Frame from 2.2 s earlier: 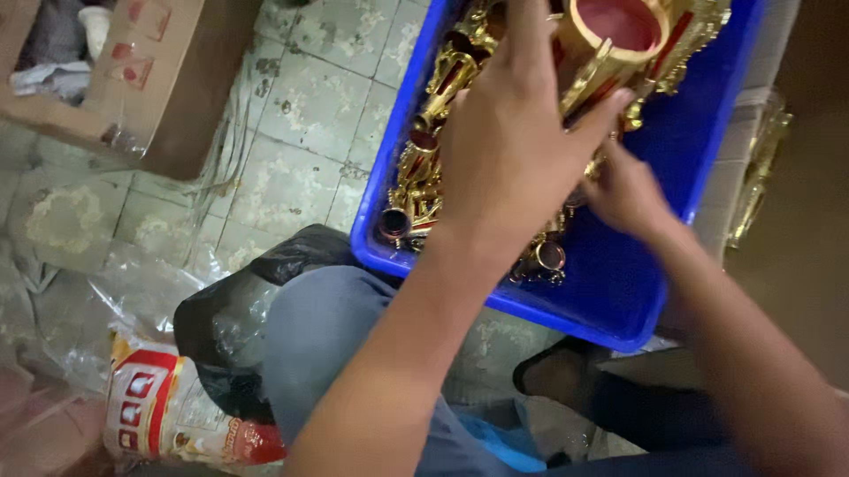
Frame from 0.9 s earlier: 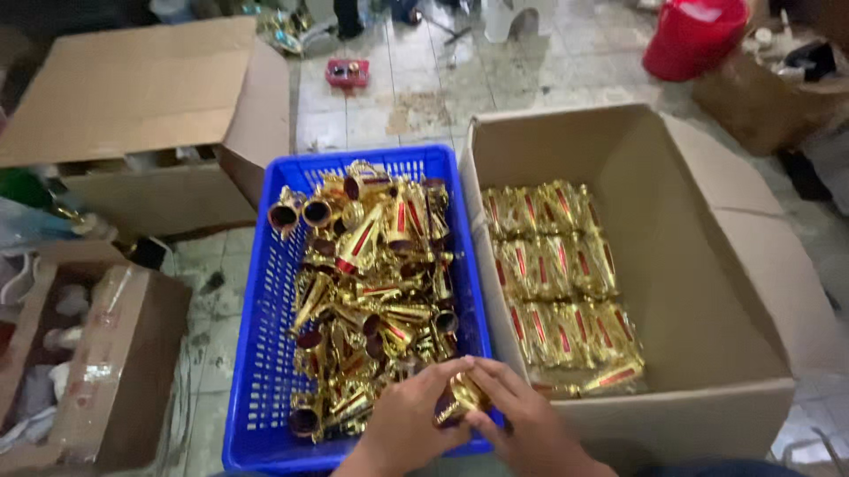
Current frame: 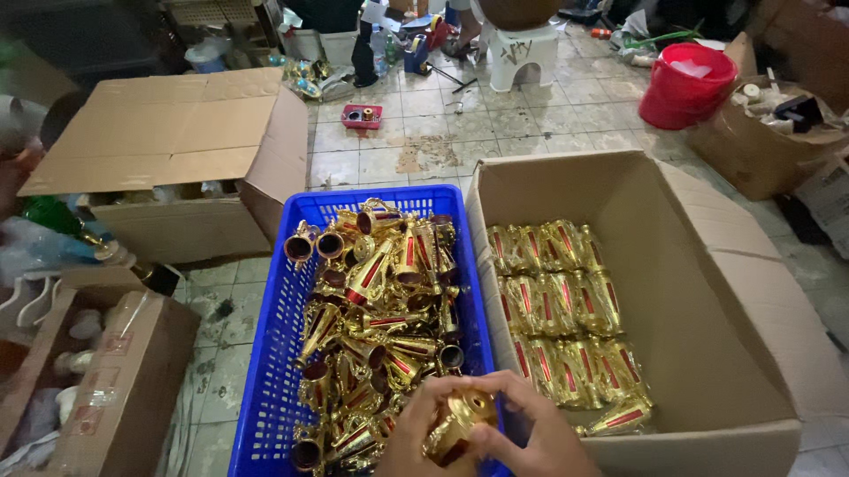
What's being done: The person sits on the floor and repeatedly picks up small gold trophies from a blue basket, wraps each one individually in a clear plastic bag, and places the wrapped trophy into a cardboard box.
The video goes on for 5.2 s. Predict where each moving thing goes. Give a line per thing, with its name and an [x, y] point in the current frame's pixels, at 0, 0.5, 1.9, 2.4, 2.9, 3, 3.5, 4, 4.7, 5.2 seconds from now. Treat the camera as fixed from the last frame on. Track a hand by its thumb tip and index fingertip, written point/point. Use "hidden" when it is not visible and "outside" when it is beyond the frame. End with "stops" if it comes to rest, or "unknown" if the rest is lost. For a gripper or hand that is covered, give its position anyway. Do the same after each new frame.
gold trophy with red stripe: [459, 429] outside hidden hidden outside outside outside outside [524, 476] [533, 451]
clear plastic bag: hidden hidden hidden outside outside outside outside [396, 413] [422, 385] [425, 364]
left hand: [484, 444]/[472, 389] outside/[494, 451] outside outside outside outside outside [348, 406]/[333, 409] [378, 363]/[360, 366] [352, 374]/[358, 389]
right hand: [477, 424]/[467, 389] [490, 422]/[451, 446] unknown

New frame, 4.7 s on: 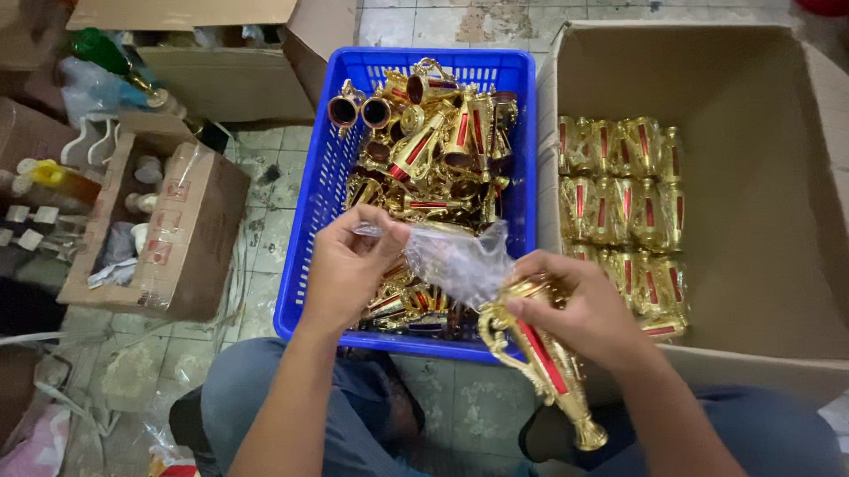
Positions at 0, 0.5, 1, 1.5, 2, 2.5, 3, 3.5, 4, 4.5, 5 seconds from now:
gold trophy with red stripe: [547, 358] [560, 338] [570, 334] [553, 326] [466, 369] [514, 354] [506, 360] [524, 351] [575, 255] [464, 279] [464, 284]
clear plastic bag: [458, 260] [463, 241] [470, 257] [448, 277] [472, 290] [453, 293] [449, 280] [450, 283] [460, 274] [449, 264] [462, 292]
left hand: [415, 230]/[396, 232] [387, 239]/[393, 253] [405, 242]/[423, 244] [395, 264]/[410, 258] [449, 301]/[472, 304] [405, 282]/[426, 283] [405, 273]/[439, 268] [419, 270]/[434, 264] [422, 286]/[427, 284] [436, 288]/[440, 219] [516, 332]/[553, 300]
right hand: [508, 313]/[508, 290] [530, 303]/[537, 276] [524, 312]/[538, 288] [517, 324]/[528, 303] [455, 389]/[438, 315] [502, 368]/[501, 340] [470, 383]/[487, 342] [516, 370]/[492, 331] [579, 268]/[617, 230] [460, 308]/[465, 275] [480, 296]/[499, 260]

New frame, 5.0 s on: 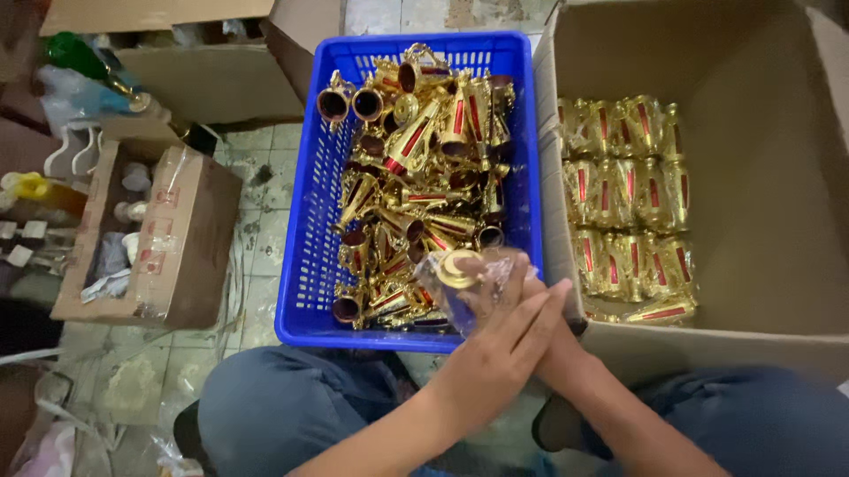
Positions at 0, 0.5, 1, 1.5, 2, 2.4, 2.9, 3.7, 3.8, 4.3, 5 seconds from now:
gold trophy with red stripe: [467, 278] [478, 285] [500, 337] [486, 338] [465, 337] [472, 336] [478, 356] [470, 358] [476, 360] [465, 364] [425, 322]
clear plastic bag: [467, 288] [516, 279] [528, 318] [504, 324] [493, 315] [490, 310] [500, 330] [497, 325] [512, 318] [518, 335] [461, 300]
left hand: [526, 328]/[565, 292] [459, 266]/[439, 217] [493, 300]/[498, 272] [507, 314]/[505, 291] [454, 281]/[461, 294] [470, 278]/[452, 301] [502, 333]/[488, 335] [499, 325]/[466, 334] [506, 317]/[445, 331] [491, 309]/[428, 327] [442, 275]/[427, 295]
right hand: [485, 291]/[503, 252] [494, 277]/[506, 256] [508, 300]/[493, 270] [537, 318]/[532, 319] [530, 306]/[531, 306] [519, 328]/[525, 324] [501, 338]/[495, 273] [509, 302]/[513, 311] [528, 274]/[546, 296] [598, 264]/[591, 252] [519, 323]/[508, 282]

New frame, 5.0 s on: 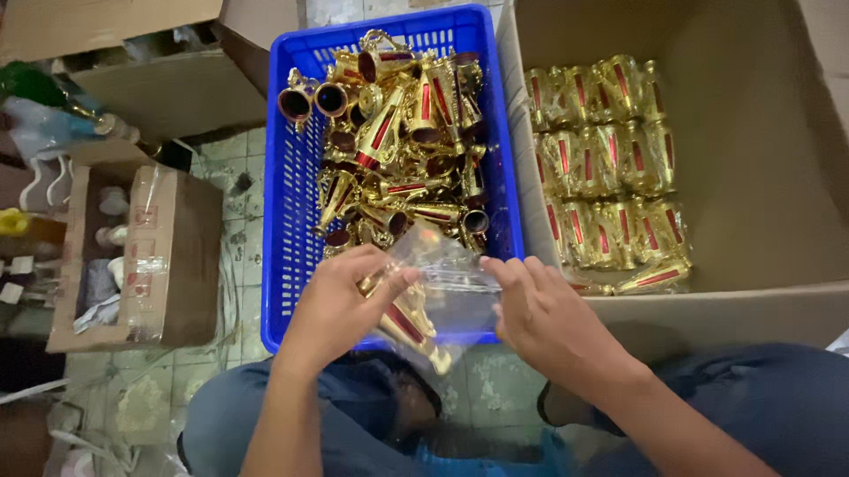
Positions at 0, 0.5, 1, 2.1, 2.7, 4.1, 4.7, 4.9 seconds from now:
gold trophy with red stripe: [402, 318] [399, 289] [450, 292] [444, 289] [500, 292] [441, 294] [485, 321] [481, 291]
clear plastic bag: [438, 291] [433, 286] [467, 284] [458, 287] [512, 293] [442, 291] [490, 313] [480, 298]
left hand: [413, 269]/[402, 290] [406, 265]/[405, 255] [433, 264]/[433, 265] [431, 268]/[431, 271] [408, 272]/[530, 361] [406, 277]/[398, 292] [501, 296]/[492, 332] [484, 317]/[457, 351]
right hand: [500, 308]/[484, 267] [487, 312]/[497, 334] [528, 270]/[515, 251] [518, 290]/[541, 307] [587, 298]/[621, 306] [471, 296]/[493, 314] [503, 328]/[502, 364] [502, 321]/[515, 332]

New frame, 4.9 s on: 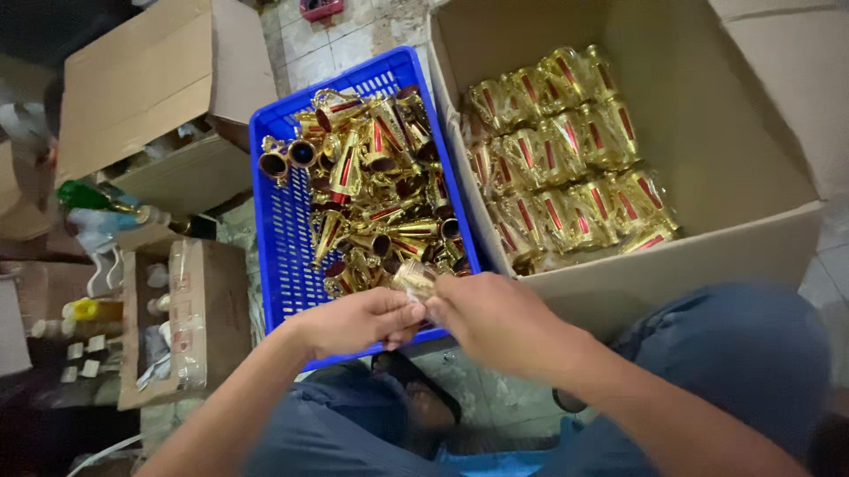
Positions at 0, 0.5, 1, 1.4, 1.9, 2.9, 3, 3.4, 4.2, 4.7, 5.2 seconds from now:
gold trophy with red stripe: [417, 285] [422, 384] [418, 298] [418, 283] [414, 271] [413, 310] [413, 310] [433, 292] [464, 308] [428, 263] [437, 279]
clear plastic bag: [417, 291] [420, 378] [419, 292] [420, 280] [414, 271] [415, 308] [415, 308] [435, 295] [466, 311] [428, 267] [437, 279]
left hand: [426, 308]/[404, 340] [416, 348]/[400, 387] [421, 282]/[433, 296] [417, 274]/[417, 275] [411, 279]/[418, 285] [426, 291]/[430, 298] [427, 295]/[430, 299] [438, 281]/[434, 292] [461, 315]/[463, 311] [419, 267]/[383, 240] [435, 300]/[430, 266]
right hand: [435, 307]/[453, 315] [396, 336]/[411, 337] [430, 290]/[421, 270] [433, 282]/[435, 277] [417, 279]/[412, 266] [439, 301]/[445, 295] [438, 296]/[448, 297] [453, 272]/[456, 280] [472, 250]/[475, 259] [459, 220]/[466, 238] [455, 245]/[436, 235]

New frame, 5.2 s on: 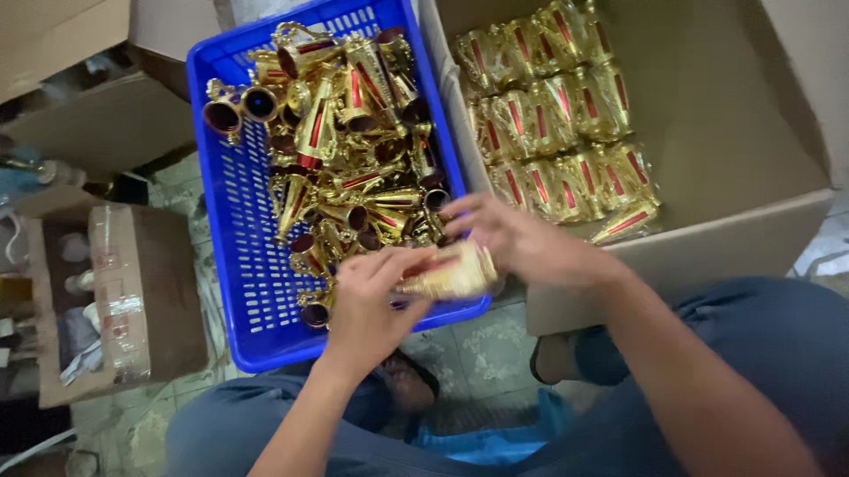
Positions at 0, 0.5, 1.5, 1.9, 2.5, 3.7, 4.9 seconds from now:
gold trophy with red stripe: [444, 272] [505, 136] [552, 218] [547, 219] [546, 208] [533, 205] hidden
clear plastic bag: [444, 272] [501, 130] [552, 218] [547, 219] [546, 208] [533, 205] hidden
left hand: [437, 293]/[433, 256] [410, 265]/[385, 215] [389, 286]/[380, 240] [385, 288]/[377, 245] [388, 293]/[382, 252] [391, 297]/[387, 258] [199, 311]/[196, 306]
right hand: [474, 236]/[443, 220] [504, 178]/[520, 123] [537, 203]/[544, 175] [539, 204]/[550, 179] [543, 196]/[548, 172] [520, 198]/[527, 146] unknown

